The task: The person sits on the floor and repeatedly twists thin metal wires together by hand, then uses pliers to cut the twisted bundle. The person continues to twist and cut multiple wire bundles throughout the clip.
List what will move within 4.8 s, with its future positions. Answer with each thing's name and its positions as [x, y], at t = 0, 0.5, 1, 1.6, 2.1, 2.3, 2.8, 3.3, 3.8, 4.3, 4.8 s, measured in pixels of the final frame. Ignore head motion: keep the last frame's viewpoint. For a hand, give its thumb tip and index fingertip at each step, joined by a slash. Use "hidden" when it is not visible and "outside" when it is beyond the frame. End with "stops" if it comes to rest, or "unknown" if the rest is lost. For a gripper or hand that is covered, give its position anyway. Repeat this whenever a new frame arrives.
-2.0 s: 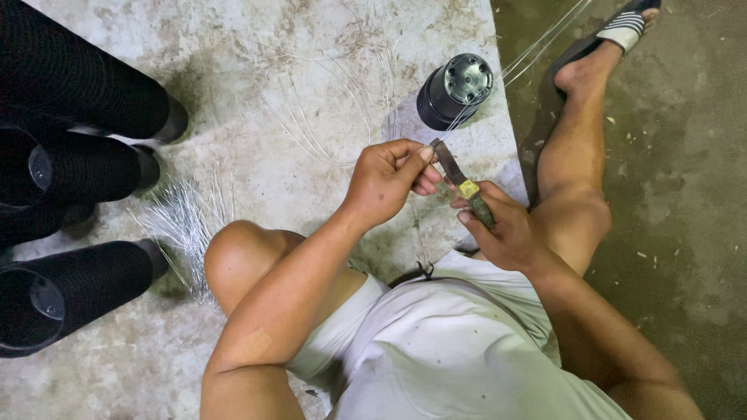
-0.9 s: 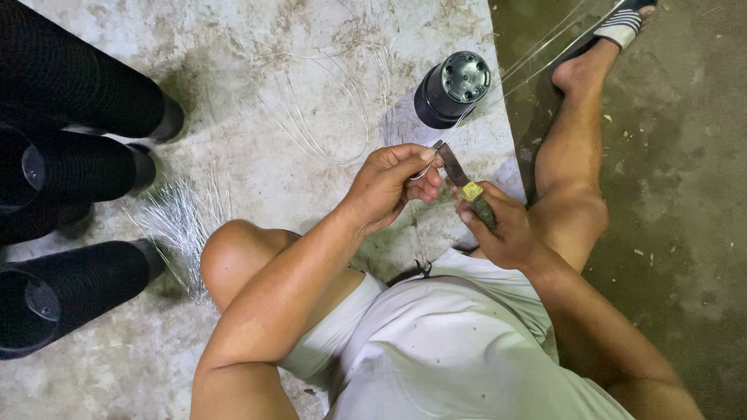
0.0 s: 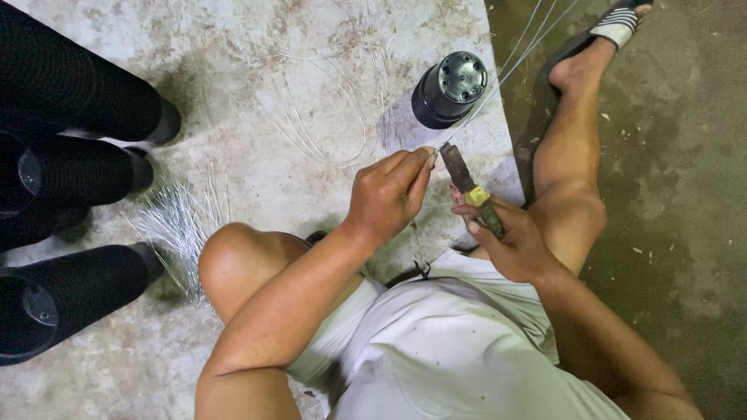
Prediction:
pliers with yellow and pink handles: [474, 194] [471, 195] [465, 188] [473, 122] [465, 77] stops
bundle of long thin wires: [490, 89] [492, 92] [464, 90] [450, 93] [442, 89] [447, 91] [495, 103] [502, 107] [492, 102] [477, 96] [448, 108]
left hand: [428, 164]/[428, 151] [425, 166]/[429, 149] [423, 155]/[423, 146] [413, 148]/[430, 152] [413, 148]/[429, 148] [414, 152]/[432, 153] [435, 169]/[445, 179] [445, 180]/[449, 182] [438, 175]/[438, 168] [438, 173]/[441, 169] [436, 167]/[430, 141]
right hand: [470, 224]/[457, 209] [467, 228]/[458, 216] [465, 220]/[457, 213] [471, 151]/[480, 151] [459, 109]/[475, 95] [459, 112]/[476, 93] [458, 168]/[447, 159] [457, 172]/[454, 169] [458, 160]/[450, 157] [452, 163]/[442, 153] [439, 180]/[435, 171]

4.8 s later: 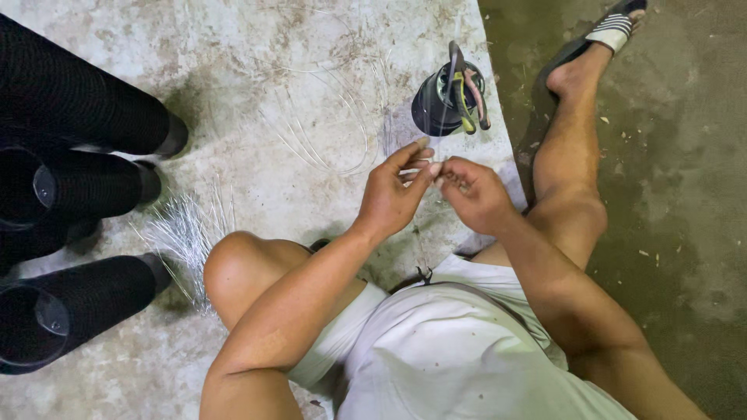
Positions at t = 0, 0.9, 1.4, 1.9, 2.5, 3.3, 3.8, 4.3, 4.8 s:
bundle of long thin wires: [446, 111] [419, 164] [419, 190] [416, 185] [406, 159] [401, 188] [407, 192] [403, 207] [393, 207]
left hand: [435, 169]/[429, 144] [414, 151]/[422, 152] [356, 103]/[368, 95] [345, 105]/[357, 96] [391, 122]/[392, 100] [128, 155]/[135, 150] [189, 250]/[153, 249] [291, 137]/[288, 119] [334, 118]/[333, 109]
right hand: [439, 182]/[434, 173] [423, 183]/[423, 181] [444, 223]/[440, 232] [446, 221]/[442, 225] [422, 192]/[416, 198] [421, 230]/[416, 227] [417, 233]/[416, 230] [411, 251]/[411, 246] [405, 257]/[404, 250]

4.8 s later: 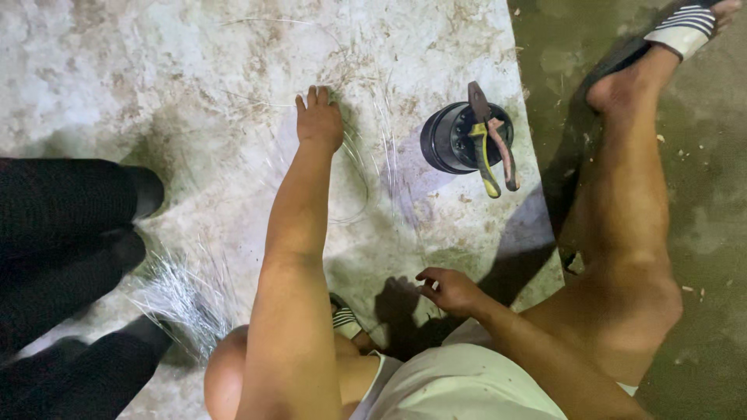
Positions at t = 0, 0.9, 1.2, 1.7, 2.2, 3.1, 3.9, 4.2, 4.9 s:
bundle of long thin wires: [406, 228] [419, 208] [462, 258] [680, 294] [564, 283] [442, 321] [380, 317] stops
left hand: [332, 120]/[330, 106] [346, 127]/[361, 112] outside outside [375, 303]/[370, 254] [351, 303]/[370, 277] [375, 308]/[384, 284] [376, 315]/[387, 288] [345, 297]/[364, 276]
right hand: [421, 289]/[419, 277] [433, 268]/[419, 255] [515, 293]/[490, 262] [643, 378]/[649, 336] [594, 351]/[591, 323] [517, 372]/[513, 356] [428, 346]/[409, 338] [427, 347]/[408, 340] [441, 379]/[445, 352]

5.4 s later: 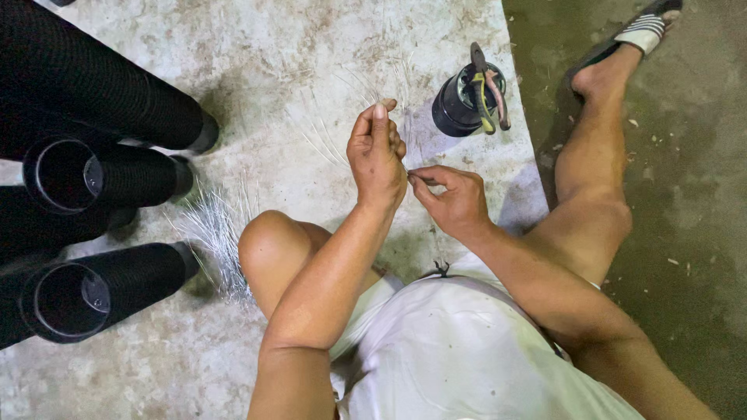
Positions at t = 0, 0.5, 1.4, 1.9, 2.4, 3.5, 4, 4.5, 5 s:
bundle of long thin wires: [400, 157] [411, 166] [436, 166] [432, 167] [445, 146] [437, 153] [416, 142] [420, 136] [461, 133]
left hand: [379, 109]/[392, 105] [370, 110]/[384, 108] [343, 114]/[353, 115] [342, 113]/[358, 114] [476, 178]/[476, 163] [478, 183]/[477, 181] [476, 183]/[476, 179] [478, 186]/[477, 187] [486, 191]/[477, 196]
right hand: [415, 182]/[416, 173] [451, 194]/[453, 188] [524, 208]/[531, 200] [515, 205]/[518, 201] [495, 183]/[495, 186] [486, 192]/[485, 195] [486, 191]/[485, 193] [483, 193]/[482, 194] [487, 200]/[486, 196]

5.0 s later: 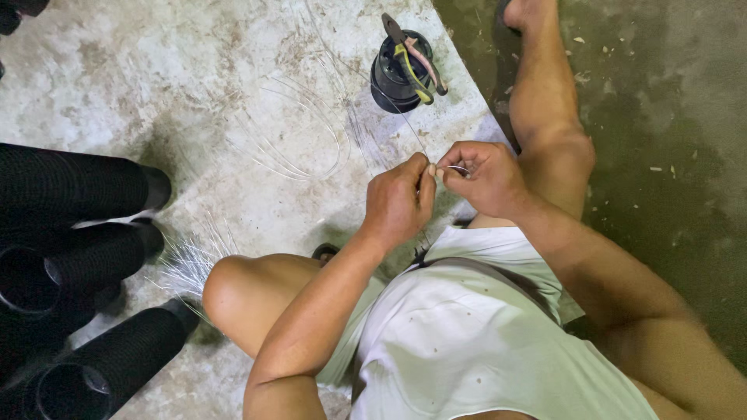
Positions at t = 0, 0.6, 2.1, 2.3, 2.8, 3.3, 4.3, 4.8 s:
bundle of long thin wires: [391, 117] [407, 141] [332, 157] [355, 165] [391, 138] [403, 148] [459, 170] [557, 150]
left hand: [432, 171]/[424, 178] [434, 181]/[427, 193] [432, 199]/[431, 193] [435, 202]/[436, 191] [439, 188]/[438, 198] [439, 178]/[444, 189] [440, 187]/[450, 172] [455, 208]/[460, 195]
right hand: [441, 176]/[438, 172] [460, 196]/[450, 176] [456, 190]/[450, 193] [456, 192]/[453, 197] [452, 190]/[452, 187] [453, 181]/[451, 176] [478, 149]/[484, 168] [676, 50]/[675, 80]

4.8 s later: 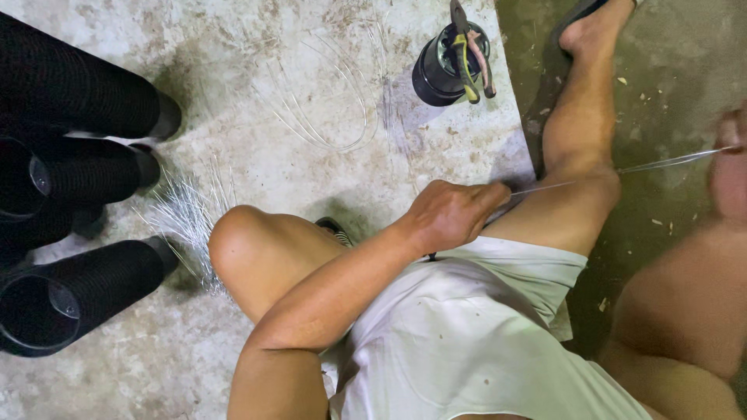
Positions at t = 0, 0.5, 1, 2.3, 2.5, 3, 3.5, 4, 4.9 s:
bundle of long thin wires: [607, 174] [379, 74] [351, 45] [338, 34] [361, 28] [408, 30] [418, 61] [424, 82] [435, 84]
single thin wire: hidden hidden [393, 111] [410, 128] [441, 83] [460, 16] [453, 47] [441, 82] [438, 81]
left hand: [490, 209]/[500, 197] [387, 111]/[399, 105] [356, 74]/[374, 61] [353, 77]/[369, 68] [370, 87]/[388, 81] [400, 109]/[418, 109] [410, 117]/[429, 113] [421, 115]/[440, 108] [429, 121]/[447, 114]
right hand: [744, 105]/[734, 133] [629, 44]/[624, 45] [405, 146]/[405, 146] [435, 182]/[433, 180] [454, 172]/[449, 167] [467, 156]/[460, 150] [461, 151]/[451, 144] [433, 151]/[426, 151] [433, 150]/[430, 153]

